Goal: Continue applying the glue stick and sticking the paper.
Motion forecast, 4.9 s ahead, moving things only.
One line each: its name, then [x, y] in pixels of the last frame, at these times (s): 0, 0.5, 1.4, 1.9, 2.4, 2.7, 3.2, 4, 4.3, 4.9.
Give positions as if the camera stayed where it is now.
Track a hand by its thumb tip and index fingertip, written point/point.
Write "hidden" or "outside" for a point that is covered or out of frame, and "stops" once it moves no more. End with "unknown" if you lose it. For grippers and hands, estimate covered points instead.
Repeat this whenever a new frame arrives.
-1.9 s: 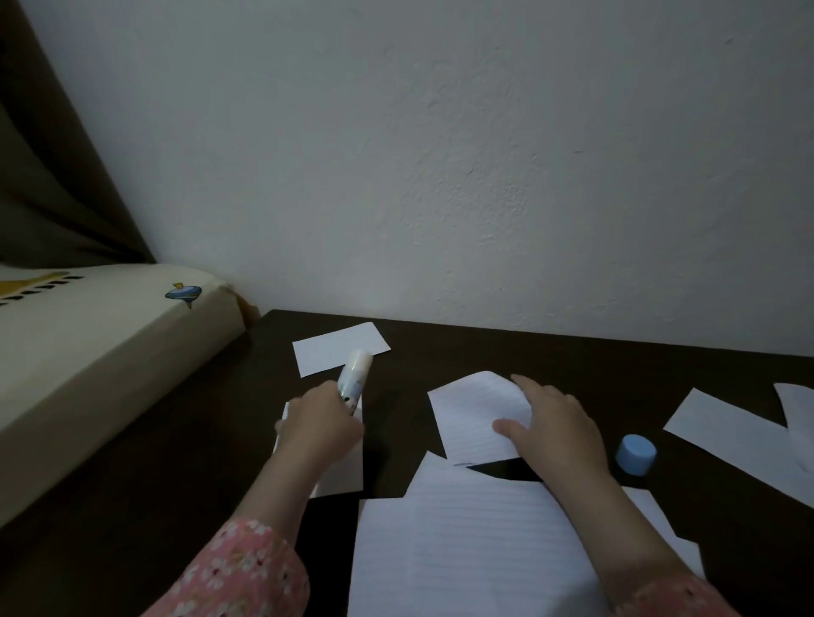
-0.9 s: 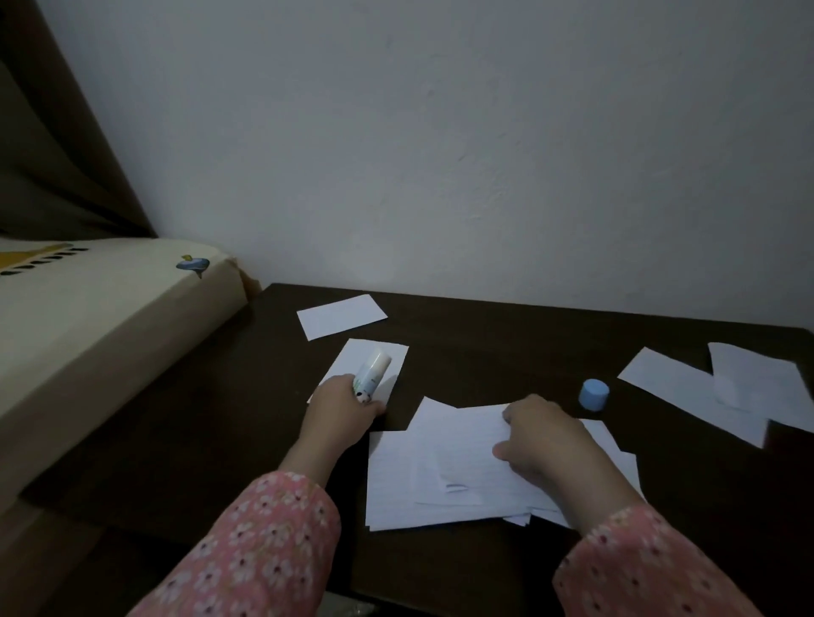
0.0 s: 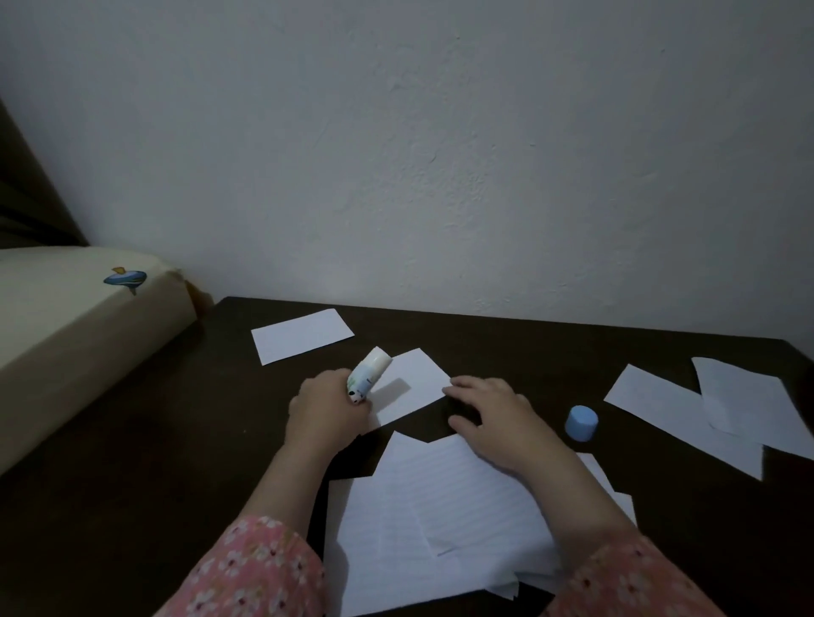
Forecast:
glue stick with blue base: [365, 375] [373, 361] [432, 371] [458, 381] [458, 381] [440, 373] [402, 365] [359, 354] [323, 346] [452, 343]
white paper rectangle: [392, 391] [427, 397] [428, 400] [402, 385] [401, 385] [426, 393] [423, 393] [420, 391] [418, 395] [431, 413]
left hand: [368, 395]/[358, 382] [386, 375]/[369, 368] [443, 363]/[427, 334] [473, 381]/[463, 342] [471, 380]/[468, 340] [452, 376]/[449, 333] [415, 367]/[411, 326] [372, 354]/[358, 314] [309, 328]/[284, 329] [455, 359]/[445, 312]
right hand: [447, 410]/[438, 376] [466, 403]/[457, 385] [460, 418]/[455, 383] [458, 418]/[455, 384] [460, 416]/[457, 386] [461, 421]/[453, 386] [462, 420]/[455, 383] [463, 421]/[455, 383] [457, 419]/[452, 392] [457, 414]/[449, 400]

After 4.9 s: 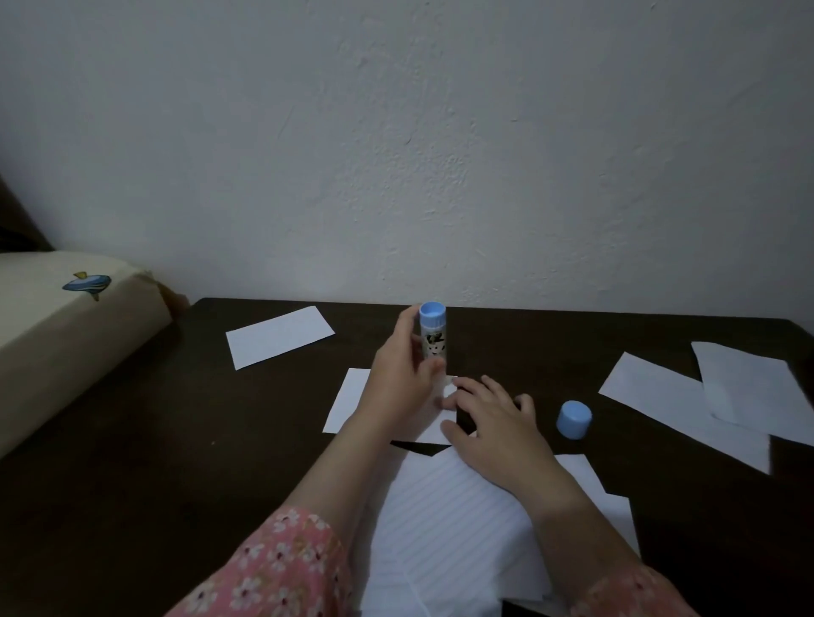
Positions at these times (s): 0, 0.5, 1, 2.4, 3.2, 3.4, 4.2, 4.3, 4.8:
glue stick with blue base: [434, 338] [426, 340] [409, 343] [314, 338] [430, 365] [437, 377] [402, 366] [390, 365] [338, 344]
white paper rectangle: [413, 415] [413, 415] [407, 412] [404, 390] [452, 381] [457, 382] [446, 382] stops
left hand: [438, 356]/[425, 305] [428, 358]/[418, 302] [410, 363]/[405, 305] [329, 350]/[281, 304] [435, 384]/[419, 322] [441, 396]/[430, 335] [408, 396]/[400, 334] [397, 394]/[389, 333] [357, 351]/[306, 318]
right hand: [441, 414]/[433, 400] [443, 415]/[434, 396] [445, 415]/[430, 388] [419, 414]/[431, 393] [454, 408]/[453, 377] [456, 411]/[453, 380] [460, 413]/[457, 379] [458, 414]/[455, 379] [444, 422]/[458, 389]

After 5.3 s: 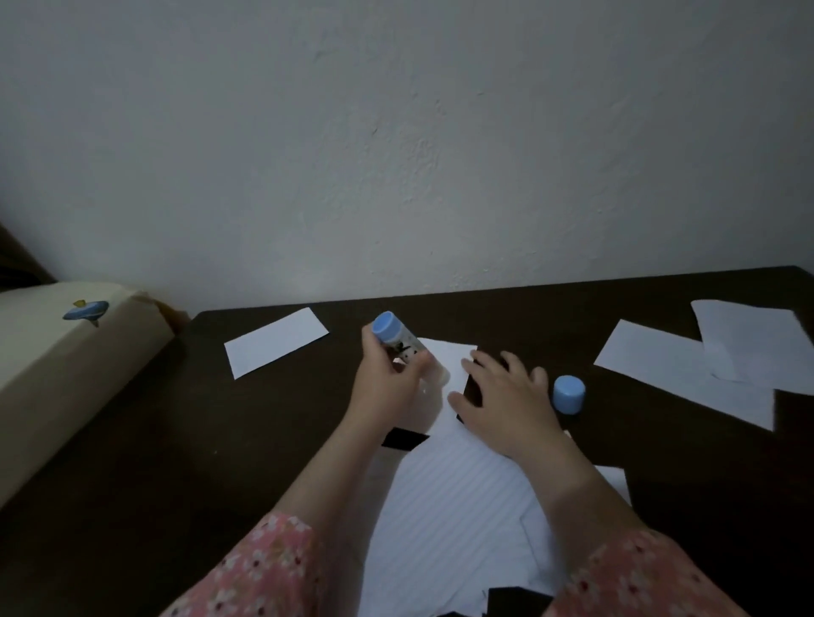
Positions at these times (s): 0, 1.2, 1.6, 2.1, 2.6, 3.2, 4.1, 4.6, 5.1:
glue stick with blue base: [408, 349] [416, 311] [409, 308] [322, 334] [356, 340] [340, 352] stops
white paper rectangle: [439, 388] [438, 382] [436, 379] [428, 386] [421, 383] [421, 383] [478, 379] [471, 383] [462, 398]
lined paper piece: [680, 370] [680, 370] [680, 370] [680, 370] [680, 370] [680, 370] [671, 370] [656, 367] [527, 312]
left hand: [428, 349]/[397, 319] [428, 324]/[414, 291] [423, 320]/[409, 288] [314, 337]/[311, 337] [371, 355]/[349, 338] [356, 355]/[303, 332] [450, 390]/[435, 367] [440, 395]/[434, 366] [435, 354]/[437, 344]
right hand: [448, 387]/[460, 349] [448, 388]/[459, 352] [446, 388]/[458, 352] [447, 387]/[460, 351] [448, 388]/[472, 359] [450, 389]/[482, 367] [611, 359]/[639, 347] [608, 350]/[616, 333] [515, 309]/[518, 284]

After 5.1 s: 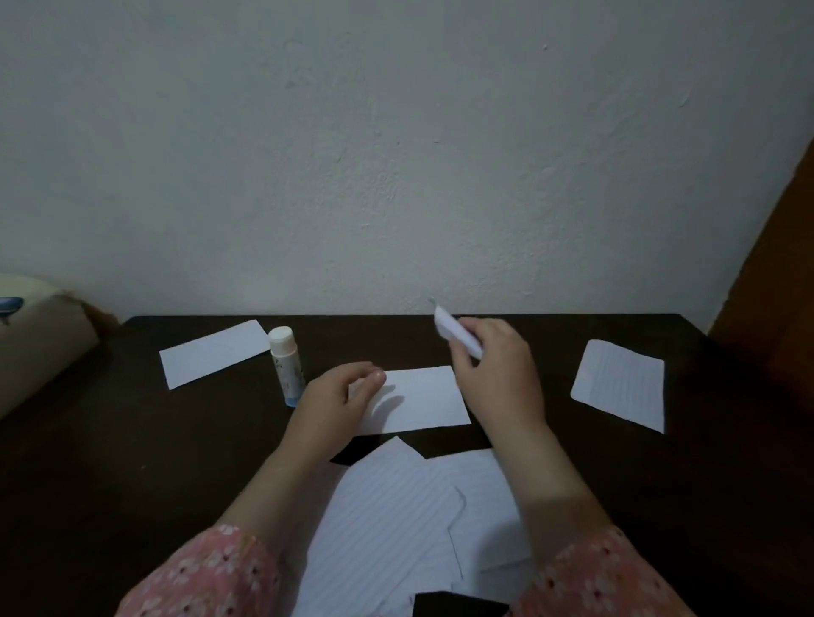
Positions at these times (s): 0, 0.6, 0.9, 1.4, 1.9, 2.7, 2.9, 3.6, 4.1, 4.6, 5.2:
glue stick with blue base: [289, 368] [289, 368] [289, 368] [289, 368] [289, 368] [289, 368] [289, 368] [292, 363] [268, 390] [270, 447] [202, 389]
lined paper piece: [466, 338] [402, 354] [405, 381] [409, 394] [409, 399] [400, 396] [398, 401] [399, 407] [389, 355] [402, 492] [405, 497]
left hand: [381, 373]/[383, 363] [356, 365]/[361, 352] [358, 378]/[351, 364] [362, 386]/[349, 364] [380, 376]/[373, 354] [395, 396]/[361, 365] [378, 412]/[363, 370] [310, 376]/[282, 357] [315, 439]/[284, 401] [301, 528]/[260, 462] [236, 407]/[201, 403]
right hand: [456, 335]/[459, 313] [446, 360]/[474, 326] [457, 374]/[460, 354] [458, 386]/[463, 364] [427, 367]/[435, 331] [406, 394]/[436, 359] [399, 395]/[435, 361] [399, 399]/[429, 354] [397, 349]/[416, 316] [368, 503]/[391, 447] [299, 441]/[304, 402]

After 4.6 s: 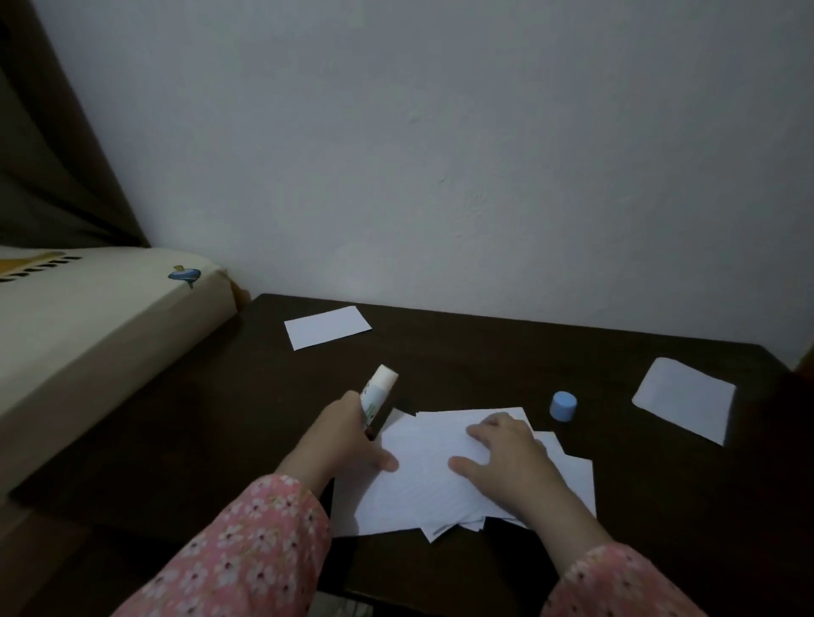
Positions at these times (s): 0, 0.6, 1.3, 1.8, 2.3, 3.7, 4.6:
glue stick with blue base: [374, 398] [325, 350] [320, 326] [353, 352] [376, 320] [431, 356] [367, 343]
white paper rectangle: [327, 327] [327, 327] [343, 333] [393, 372] [406, 375] [401, 367] [410, 371]
left hand: [395, 460]/[364, 409] [349, 366]/[323, 360] [328, 344]/[310, 331] [368, 380]/[350, 362] [380, 339]/[370, 318] [438, 366]/[440, 331] [375, 351]/[363, 315]
right hand: [449, 449]/[467, 414] [398, 396]/[401, 369] [381, 378]/[397, 351] [405, 377]/[419, 373] [431, 374]/[436, 362] [447, 387]/[439, 367] [445, 386]/[441, 363]

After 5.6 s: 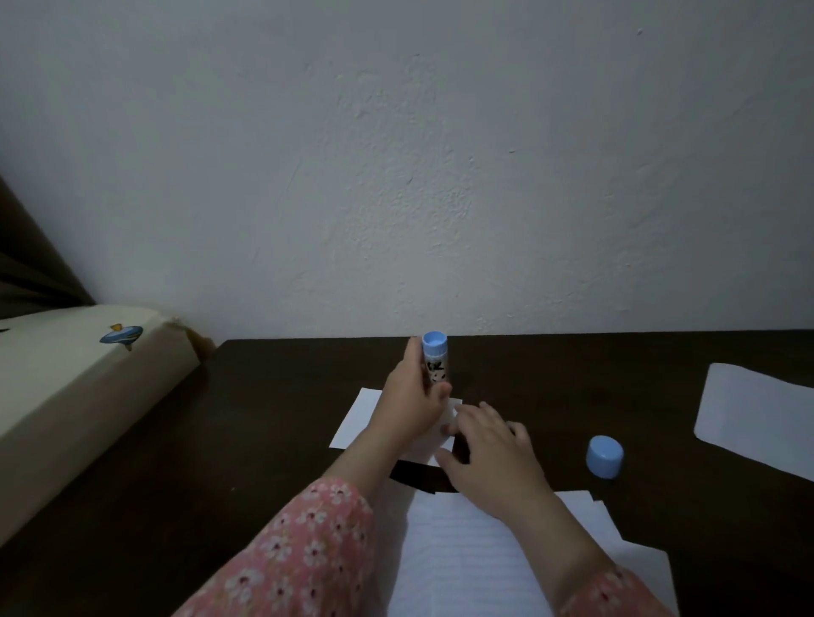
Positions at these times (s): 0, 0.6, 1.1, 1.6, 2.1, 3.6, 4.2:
glue stick with blue base: [438, 365] [385, 363] [316, 362] [352, 385] [425, 398] [363, 390] [441, 340]
white paper rectangle: [394, 430] [405, 429] [399, 427] [413, 426] [439, 410] [426, 409] [444, 421]
left hand: [444, 381]/[435, 352] [395, 380]/[390, 351] [333, 368]/[290, 342] [374, 386]/[345, 368] [437, 416]/[420, 370] [375, 407]/[352, 360] [454, 352]/[440, 325]
right hand: [436, 438]/[437, 421] [438, 439]/[440, 419] [437, 440]/[439, 419] [457, 426]/[454, 404] [456, 434]/[452, 406] [455, 440]/[456, 408] [452, 429]/[467, 399]

